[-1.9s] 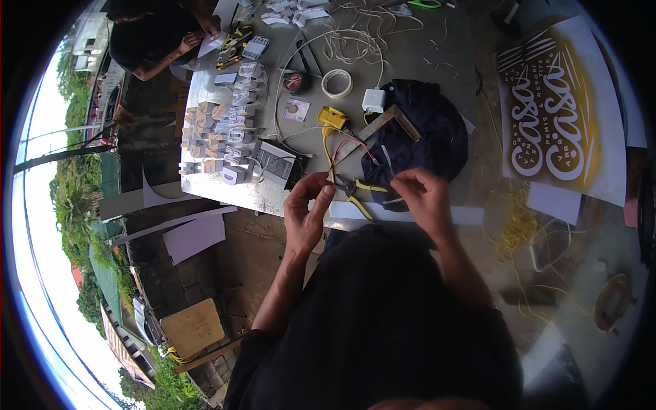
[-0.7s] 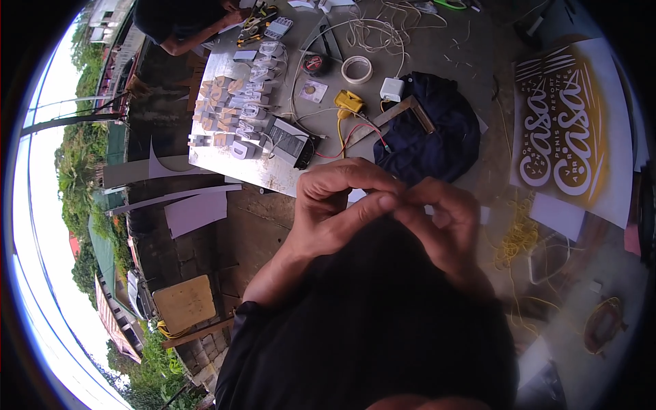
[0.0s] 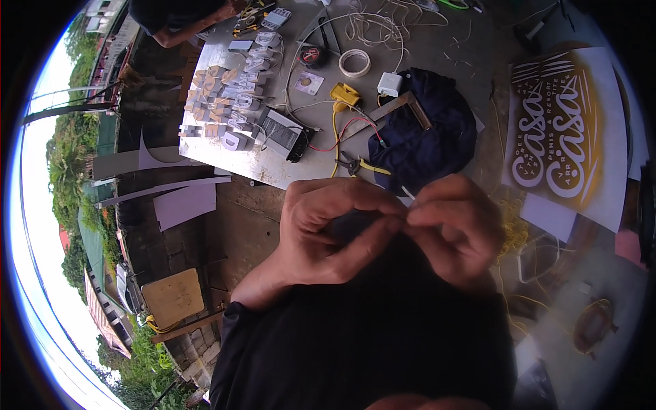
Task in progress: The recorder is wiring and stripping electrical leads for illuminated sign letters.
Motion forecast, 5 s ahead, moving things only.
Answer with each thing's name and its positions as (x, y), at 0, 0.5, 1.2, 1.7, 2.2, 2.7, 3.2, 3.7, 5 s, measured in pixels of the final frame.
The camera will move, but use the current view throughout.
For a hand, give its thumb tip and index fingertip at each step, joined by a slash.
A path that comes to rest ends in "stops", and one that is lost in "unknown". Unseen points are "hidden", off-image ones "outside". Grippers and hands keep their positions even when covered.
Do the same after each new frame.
short white wire: (408, 195) (411, 193) (408, 185) (399, 198) (398, 208) (415, 209) (397, 183) hidden hidden
left hand: (382, 219)/(394, 210) (387, 232)/(399, 221) (375, 245)/(385, 239) (375, 251)/(380, 246) (380, 261)/(384, 258) (378, 264)/(382, 263) (370, 235)/(373, 226) (345, 225)/(348, 219) (308, 193)/(300, 178)
right hand: (403, 218)/(413, 211) (408, 228)/(415, 224) (389, 247)/(396, 249) (393, 255)/(394, 248) (389, 272)/(395, 262) (381, 285)/(386, 272) (387, 241)/(387, 233) (360, 221)/(356, 219) (314, 178)/(319, 177)

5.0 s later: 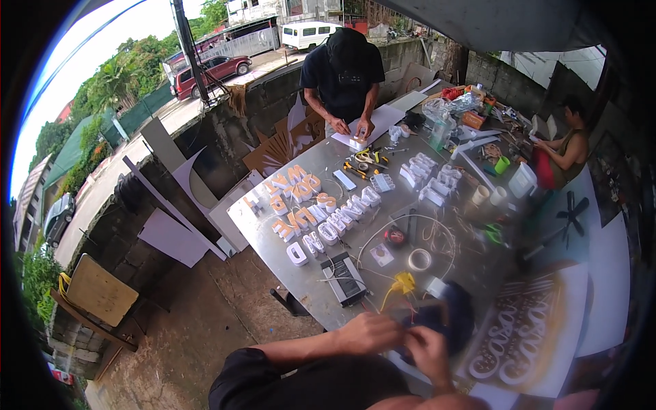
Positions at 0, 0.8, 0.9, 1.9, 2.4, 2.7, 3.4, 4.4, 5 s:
left hand: (394, 342)/(400, 331) (394, 350)/(405, 342) (395, 349)/(404, 341) (391, 332)/(396, 324) (374, 346)/(380, 337) (375, 342)/(375, 337) (365, 350)/(366, 354) (389, 323)/(389, 322) (392, 318)/(395, 313)
right hand: (407, 335)/(406, 335) (400, 346)/(402, 349) (400, 345)/(402, 349) (399, 335)/(403, 337) (389, 346)/(396, 351) (391, 345)/(399, 346) (398, 362)/(399, 358) (393, 324)/(400, 315) (402, 319)/(403, 314)

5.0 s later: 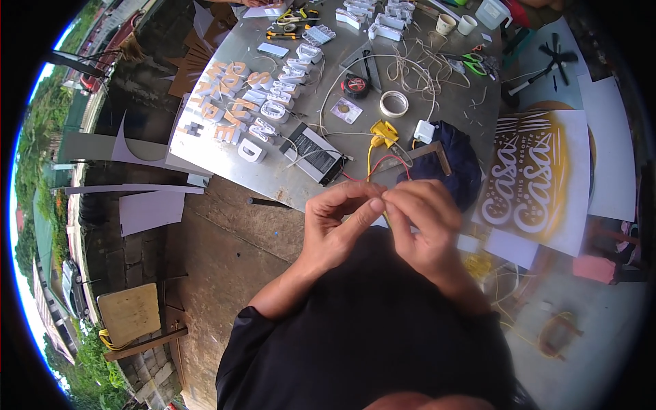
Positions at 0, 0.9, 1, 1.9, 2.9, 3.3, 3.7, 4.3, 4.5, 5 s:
short white wire: (387, 192) (372, 203) (371, 206) (379, 190) (401, 213) (425, 215) (429, 215) (403, 207) (388, 207) (394, 219)
left hand: (377, 201)/(379, 191) (363, 191)/(367, 192) (360, 187)/(366, 189) (377, 196)/(379, 188) (402, 212)/(400, 204) (410, 225)/(413, 216) (409, 227)/(414, 222) (372, 231)/(372, 226) (358, 222)/(359, 219) (369, 196)/(368, 198)
right hand: (392, 199)/(391, 192) (382, 201)/(381, 195) (382, 198)/(381, 193) (390, 194)/(388, 187) (422, 201)/(423, 198) (437, 208)/(439, 204) (443, 203)/(442, 202) (433, 179)/(431, 179) (428, 178)/(426, 179) (402, 207)/(400, 197)

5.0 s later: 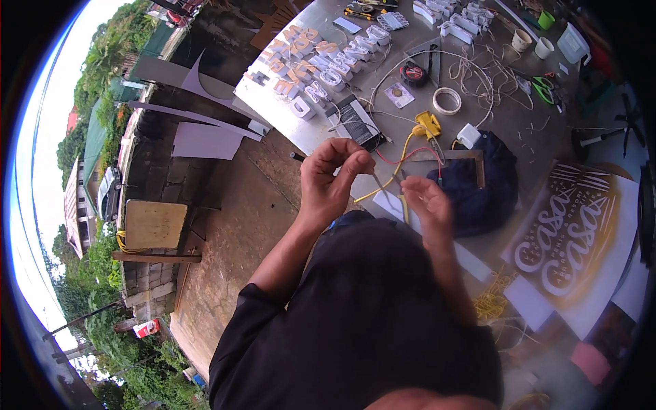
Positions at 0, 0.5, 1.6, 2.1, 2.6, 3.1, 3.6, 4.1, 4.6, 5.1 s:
short white wire: (381, 187) (388, 226) (280, 170) (272, 168) (268, 178) (277, 187) (286, 197) (296, 201) (285, 175) hidden
left hand: (361, 155)/(362, 158) (382, 191)/(382, 186) (285, 156)/(284, 147) (275, 154)/(275, 144) (269, 165)/(272, 156) (264, 171)/(268, 164) (287, 178)/(288, 171) (298, 176)/(299, 168) (291, 162)/(287, 154) (309, 160)/(307, 151)
right hand: (410, 190)/(412, 181) (387, 196)/(397, 186) (300, 162)/(287, 144) (293, 165)/(277, 146) (287, 174)/(274, 159) (280, 181)/(267, 169) (297, 182)/(286, 165) (304, 182)/(294, 167) (304, 172)/(287, 154) (316, 163)/(300, 147)

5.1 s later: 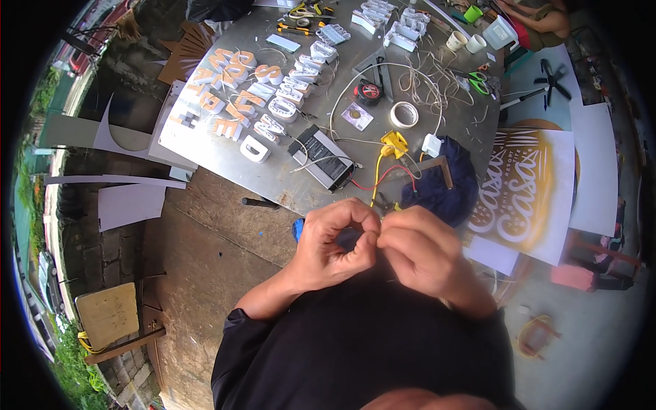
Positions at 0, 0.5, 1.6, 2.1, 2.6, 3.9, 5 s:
left hand: (373, 239)/(372, 231) (373, 222)/(374, 216) (354, 227)/(376, 209) (359, 230)/(365, 219) (358, 232)/(360, 220) (340, 202)/(337, 184) (353, 193)/(362, 203)
right hand: (388, 241)/(383, 236) (395, 224)/(394, 213) (376, 215)/(376, 219) (373, 217)/(373, 224) (371, 225)/(371, 230) (377, 233)/(376, 242) (371, 211)/(372, 205)

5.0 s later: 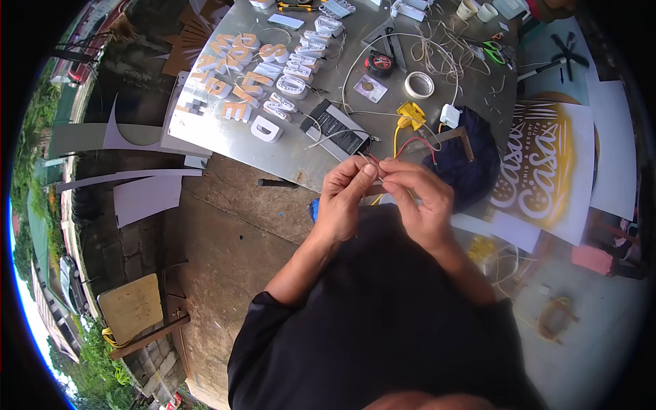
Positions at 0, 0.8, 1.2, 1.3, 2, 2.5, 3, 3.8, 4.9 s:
short white wire: (377, 178) (375, 215) (359, 190) (358, 191) (388, 165) (387, 177) (396, 184) (414, 204) (405, 232)
yellow-handled pliers: hidden hidden hidden hidden (413, 184) (413, 184) (426, 185) (432, 225) (417, 233)
left hand: (368, 163)/(378, 173) (374, 174)/(377, 174) (367, 177)/(368, 181) (365, 179)/(364, 183) (381, 169)/(382, 175) (377, 183)/(381, 188) (391, 189)/(394, 193) (411, 208)/(410, 206) (392, 243)/(391, 239)
right hand: (388, 182)/(389, 175) (387, 170)/(385, 165) (382, 164)/(381, 162) (380, 165)/(379, 164) (544, 334)/(556, 321) (400, 207)/(416, 181) (427, 198)/(429, 187) (431, 252)/(424, 209) (425, 251)/(417, 206)

